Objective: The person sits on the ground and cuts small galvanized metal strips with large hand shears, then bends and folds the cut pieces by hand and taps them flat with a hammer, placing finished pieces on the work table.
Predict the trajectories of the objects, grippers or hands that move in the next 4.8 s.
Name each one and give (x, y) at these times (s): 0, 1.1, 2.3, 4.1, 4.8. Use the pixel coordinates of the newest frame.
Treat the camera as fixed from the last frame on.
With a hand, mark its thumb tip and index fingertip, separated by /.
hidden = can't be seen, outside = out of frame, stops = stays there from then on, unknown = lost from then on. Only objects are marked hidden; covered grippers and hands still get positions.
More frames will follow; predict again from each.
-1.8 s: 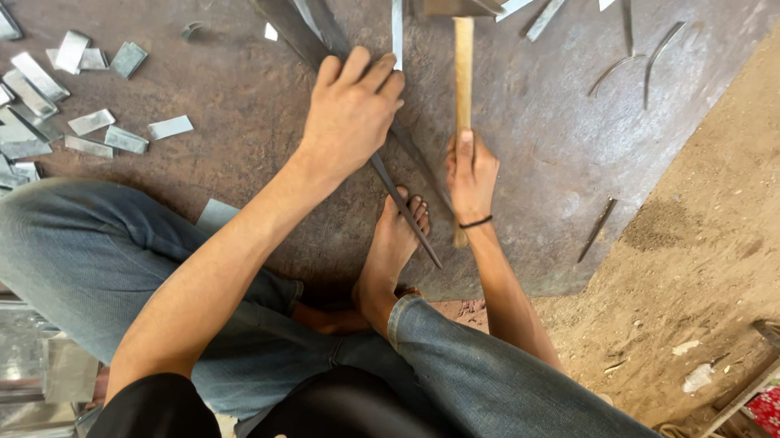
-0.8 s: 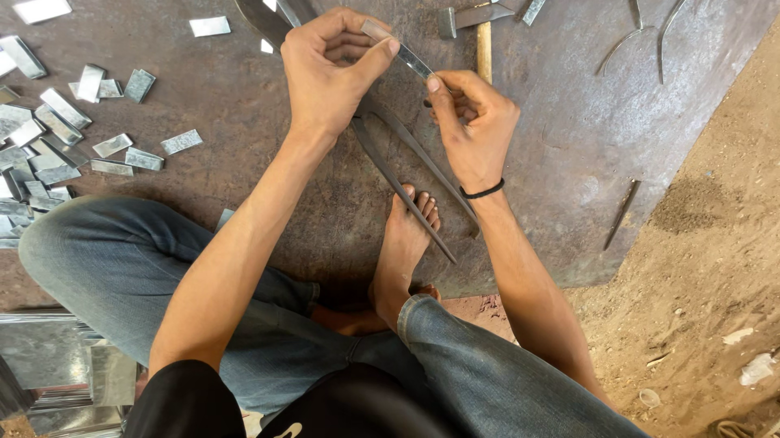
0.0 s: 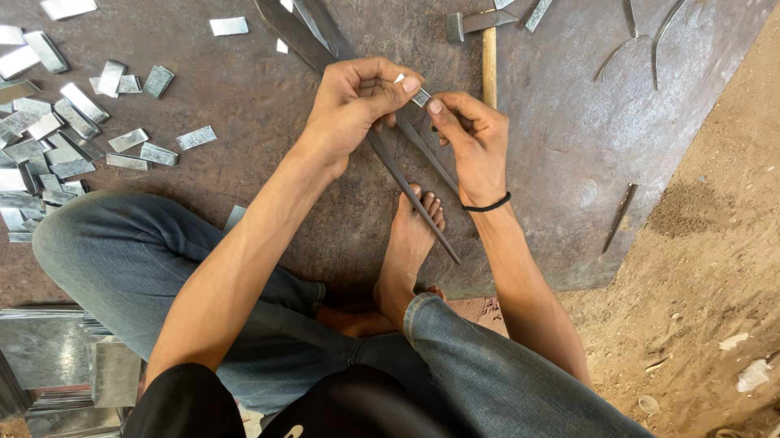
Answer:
large steel hand shears: (369, 122) (369, 122) (374, 109) (357, 97) (356, 101)
narrow galvanized metal strip: (416, 92) (382, 44) hidden hidden hidden
left hand: (415, 82)/(416, 90) (349, 42)/(360, 34) outside unknown
right hand: (432, 106)/(425, 106) (431, 124)/(432, 77) (419, 213)/(413, 185) (373, 189)/(403, 164) (380, 184)/(407, 152)

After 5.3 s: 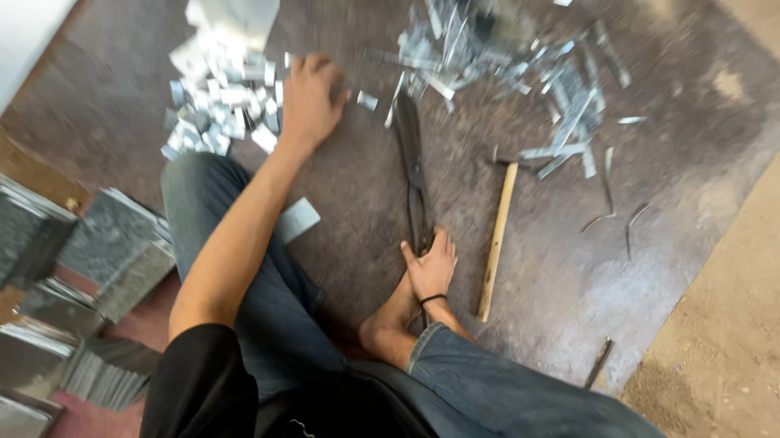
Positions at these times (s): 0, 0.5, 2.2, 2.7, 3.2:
wide galvanized metal strip: hidden hidden (405, 86) (428, 84) (432, 95)
small folded metal piece: (367, 101) (360, 95) (305, 142) stops
left hand: (345, 95)/(339, 78) (348, 98)/(343, 91) (378, 67)/(376, 69) (366, 64)/(358, 62) (284, 107)/(274, 88)
right hand: (403, 244)/(435, 230) (408, 222)/(429, 191) (425, 153)/(431, 142) (429, 121)/(449, 104) (438, 116)/(452, 108)

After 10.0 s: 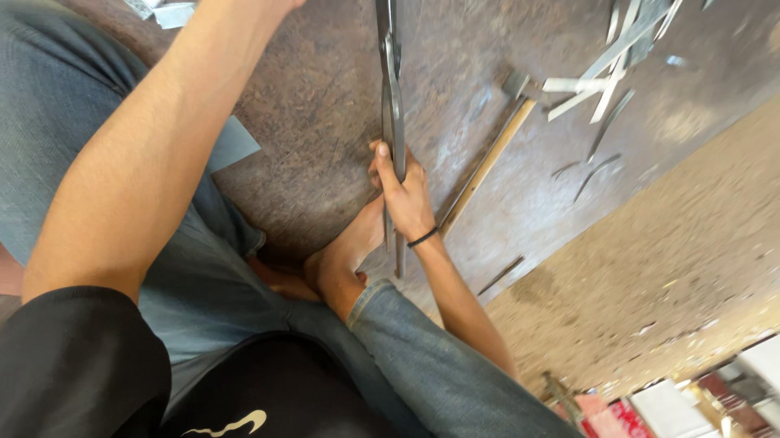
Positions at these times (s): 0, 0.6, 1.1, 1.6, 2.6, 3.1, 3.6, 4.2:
large steel hand shears: (391, 79) (391, 57) (387, 50) (385, 52) (375, 64) (368, 70) (371, 67) (384, 69)
right hand: (381, 146)/(374, 150) (380, 142)/(376, 154) (376, 139)/(377, 155) (375, 138)/(376, 156) (373, 141)/(382, 160) (369, 148)/(383, 165) (370, 147)/(383, 163) (382, 149)/(370, 149)

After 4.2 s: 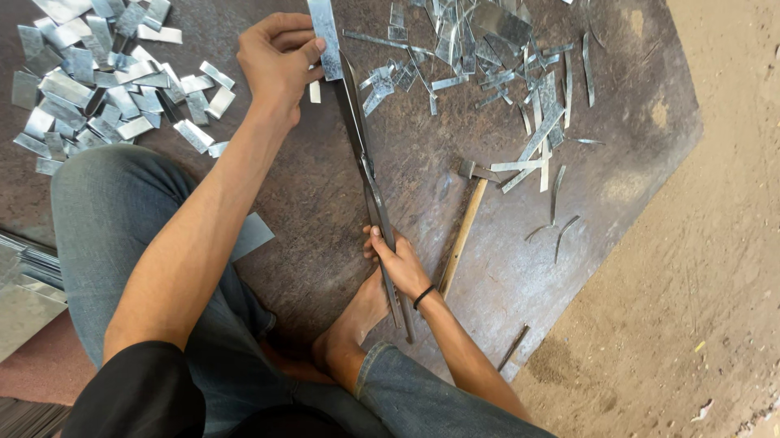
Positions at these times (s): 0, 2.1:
wide galvanized metal strip: (324, 36) (348, 107)
left hand: (321, 42)/(313, 23) (339, 88)/(334, 86)

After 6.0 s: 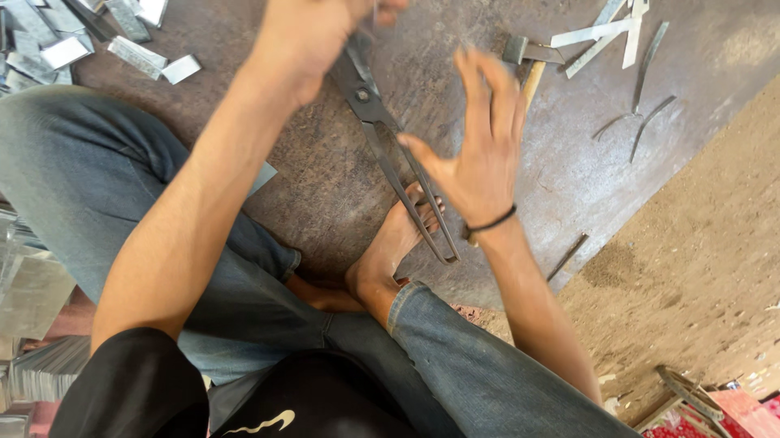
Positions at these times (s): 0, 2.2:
left hand: (388, 7)/outside outside
right hand: (398, 141)/(462, 64) (380, 28)/outside

